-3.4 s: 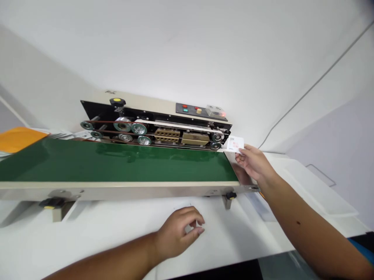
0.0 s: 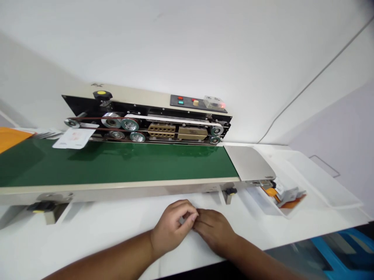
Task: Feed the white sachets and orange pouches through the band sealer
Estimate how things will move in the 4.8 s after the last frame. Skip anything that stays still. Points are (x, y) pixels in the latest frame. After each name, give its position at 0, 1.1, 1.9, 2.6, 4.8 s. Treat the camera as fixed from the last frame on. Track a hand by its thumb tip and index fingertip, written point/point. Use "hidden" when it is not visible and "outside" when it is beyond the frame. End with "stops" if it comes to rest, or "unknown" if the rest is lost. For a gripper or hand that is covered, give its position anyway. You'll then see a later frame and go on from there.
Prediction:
white sachet with black print: hidden (209, 223) (236, 138) (211, 142) (15, 138)
left hand: (196, 214)/(197, 220) (200, 222)/(201, 209) (198, 226)/(201, 215) (198, 225)/(201, 224) (199, 226)/(200, 231)
right hand: (195, 231)/(186, 225) (210, 223)/(206, 224) (241, 144)/(237, 139) (219, 147)/(226, 132) unknown

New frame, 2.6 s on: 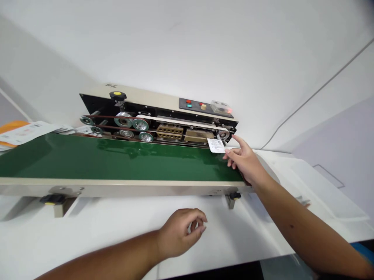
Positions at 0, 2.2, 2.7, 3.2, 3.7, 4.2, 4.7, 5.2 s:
white sachet with black print: (216, 145) (39, 130) stops
bunch of white and orange sachets: hidden hidden hidden hidden (283, 185) (288, 169) (303, 162) (312, 182)
left hand: (202, 227)/(204, 226) (203, 228)/(204, 233) (204, 232)/(204, 237) stops

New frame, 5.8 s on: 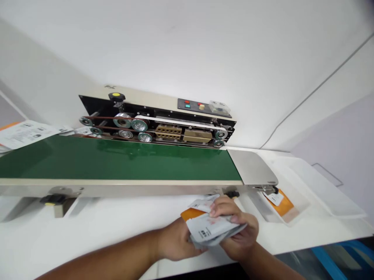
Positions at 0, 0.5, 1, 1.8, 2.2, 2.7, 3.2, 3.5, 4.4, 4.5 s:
bunch of white and orange sachets: (210, 222) (206, 212) (206, 206) (206, 210) (206, 209) (205, 210) (201, 214) (200, 213) (208, 222) (208, 222)
white sachet with red print: hidden hidden hidden hidden hidden hidden (213, 207) (213, 207) (225, 199) (228, 203)
left hand: (212, 255)/(221, 222) (208, 254)/(213, 244) (209, 256)/(215, 239) outside/(221, 261) (210, 271)/(218, 258) (209, 273)/(218, 262) outside/(218, 269) (208, 276)/(218, 266) (210, 257)/(218, 232) (210, 250)/(215, 229)
right hand: (217, 233)/(233, 222) (212, 222)/(222, 212) (215, 214)/(222, 197) (217, 205)/(222, 194) (219, 203)/(223, 194) (217, 205)/(220, 196) (214, 207)/(216, 197) (214, 206)/(216, 196) (223, 203)/(231, 195) (225, 208)/(233, 201)

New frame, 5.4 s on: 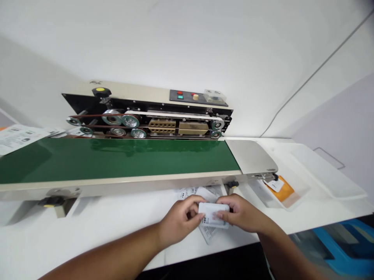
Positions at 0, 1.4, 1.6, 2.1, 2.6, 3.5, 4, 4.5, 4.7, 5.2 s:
white sachet with red print: (213, 215) (242, 149) (237, 141) (239, 134) (225, 134) (17, 139) stops
white sachet with black print: hidden hidden hidden hidden hidden hidden hidden (206, 196) (204, 201) (210, 213)
left hand: (204, 216)/(206, 206) (205, 216)/(205, 211) (204, 216)/(205, 212) (204, 216)/(205, 214) (204, 216)/(204, 215) (203, 215)/(203, 218) (203, 212)/(202, 215) (200, 215)/(203, 203) (201, 215)/(204, 197) (201, 208)/(202, 207)
right hand: (216, 216)/(218, 217) (246, 161)/(243, 149) (240, 150)/(240, 143) (239, 144)/(242, 137) (231, 141)/(232, 135) (225, 204)/(218, 200) (212, 212)/(203, 196) (215, 200)/(209, 200) (213, 203)/(207, 201) (213, 210)/(207, 207)

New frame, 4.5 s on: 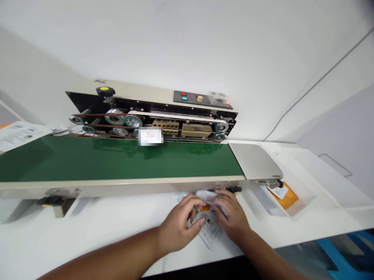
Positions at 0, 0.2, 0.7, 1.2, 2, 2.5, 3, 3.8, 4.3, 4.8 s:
white sachet with black print: (207, 201) (206, 206) (211, 219) (212, 227) (230, 143) (217, 146) (230, 142) (220, 143) (240, 141) (217, 142)
left hand: (202, 221)/(205, 208) (203, 220)/(205, 202) (203, 213)/(203, 212) (204, 215)/(200, 214) (203, 215)/(201, 217) stops
right hand: (217, 205)/(211, 204) (215, 208)/(209, 205) (215, 216)/(208, 212) (218, 221)/(217, 223) (239, 149)/(236, 141) (227, 150)/(223, 142) (238, 149)/(236, 140) (230, 152)/(231, 138) (247, 149)/(249, 140) (238, 150)/(239, 139)

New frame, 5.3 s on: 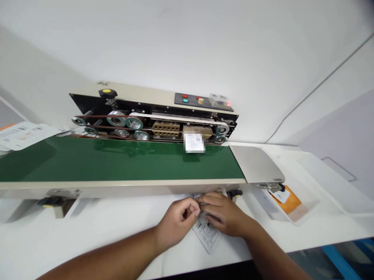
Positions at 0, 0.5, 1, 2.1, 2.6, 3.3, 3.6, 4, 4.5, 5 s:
white sachet with black print: hidden hidden (205, 211) (211, 217) (240, 156) (243, 143) (227, 142) (209, 142) stops
left hand: (199, 211)/(197, 217) (198, 210)/(196, 217) (201, 220)/(203, 205) (202, 221)/(202, 212) (201, 219)/(202, 209) (202, 222)/(203, 214) (201, 219)/(202, 213) (201, 220)/(202, 215) (195, 206)/(196, 206) (194, 208)/(196, 211)
right hand: (207, 218)/(197, 212) (204, 215)/(192, 199) (207, 217)/(202, 210) (213, 216)/(214, 217) (246, 159)/(241, 155) (245, 150)/(243, 143) (232, 148)/(229, 142) (234, 177)/(228, 169) (196, 234)/(186, 209) (200, 216)/(190, 213)

